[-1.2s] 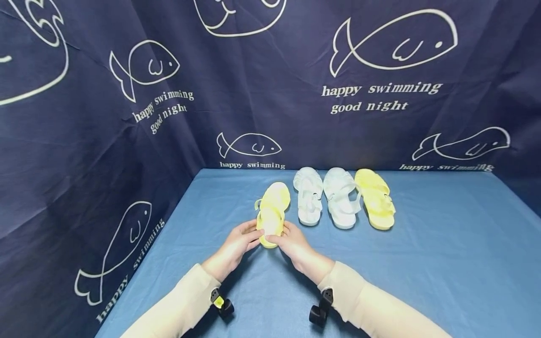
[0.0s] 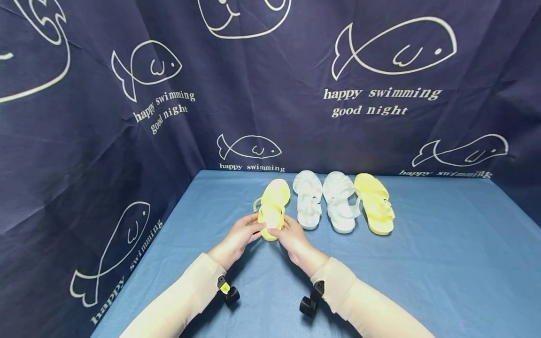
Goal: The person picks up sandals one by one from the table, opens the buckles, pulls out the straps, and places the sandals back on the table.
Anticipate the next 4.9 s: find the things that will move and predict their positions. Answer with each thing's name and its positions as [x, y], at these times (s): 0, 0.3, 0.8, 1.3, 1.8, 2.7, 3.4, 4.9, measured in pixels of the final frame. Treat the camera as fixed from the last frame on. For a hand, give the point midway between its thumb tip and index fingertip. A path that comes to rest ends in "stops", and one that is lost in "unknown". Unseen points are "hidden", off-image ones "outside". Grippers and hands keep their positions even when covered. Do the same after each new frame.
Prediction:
yellow sandal: [273, 208] [274, 206] [275, 200] [276, 197] stops
left hand: [268, 219] [268, 217] [271, 210] [273, 206] [273, 205] [271, 194] [279, 188] [308, 201]
right hand: [277, 222] [278, 220] [281, 214] [282, 210] [280, 209] [288, 199] [296, 185] [322, 199]

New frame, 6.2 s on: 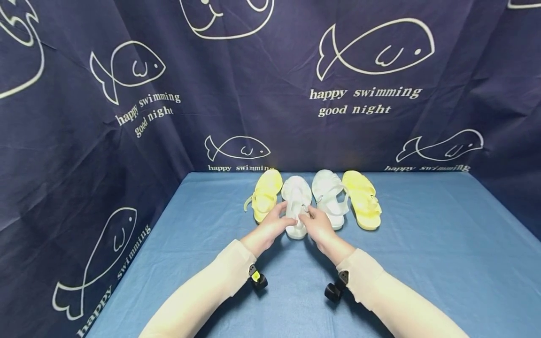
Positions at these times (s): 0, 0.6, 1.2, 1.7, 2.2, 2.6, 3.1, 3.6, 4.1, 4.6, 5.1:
pale mint-white sandal: [297, 206] [298, 213] [299, 221] [299, 228] [298, 230] [300, 229] [302, 234] stops
left hand: [297, 212] [298, 220] [299, 231] [299, 238] [297, 238] [303, 220] [316, 225] [312, 236] [310, 241] [315, 236] [316, 236]
right hand: [311, 210] [312, 220] [312, 231] [313, 237] [313, 240] [319, 243] [320, 246] [319, 248] [319, 249] [320, 248] [323, 245]

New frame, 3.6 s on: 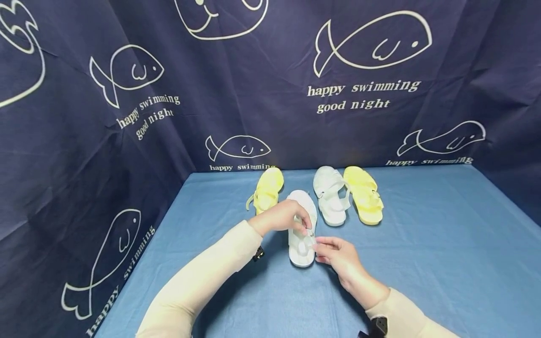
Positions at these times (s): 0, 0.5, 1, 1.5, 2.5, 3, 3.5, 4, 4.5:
right hand: [320, 244] [320, 246] [321, 244] [325, 241] [324, 240] [324, 239] [324, 239] [325, 237] [327, 235]

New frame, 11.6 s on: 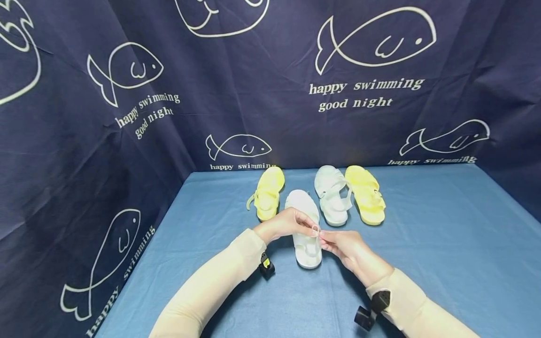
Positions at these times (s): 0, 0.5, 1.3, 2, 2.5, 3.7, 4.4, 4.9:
right hand: [322, 235] [324, 236] [323, 224] [321, 222] [325, 228] stops

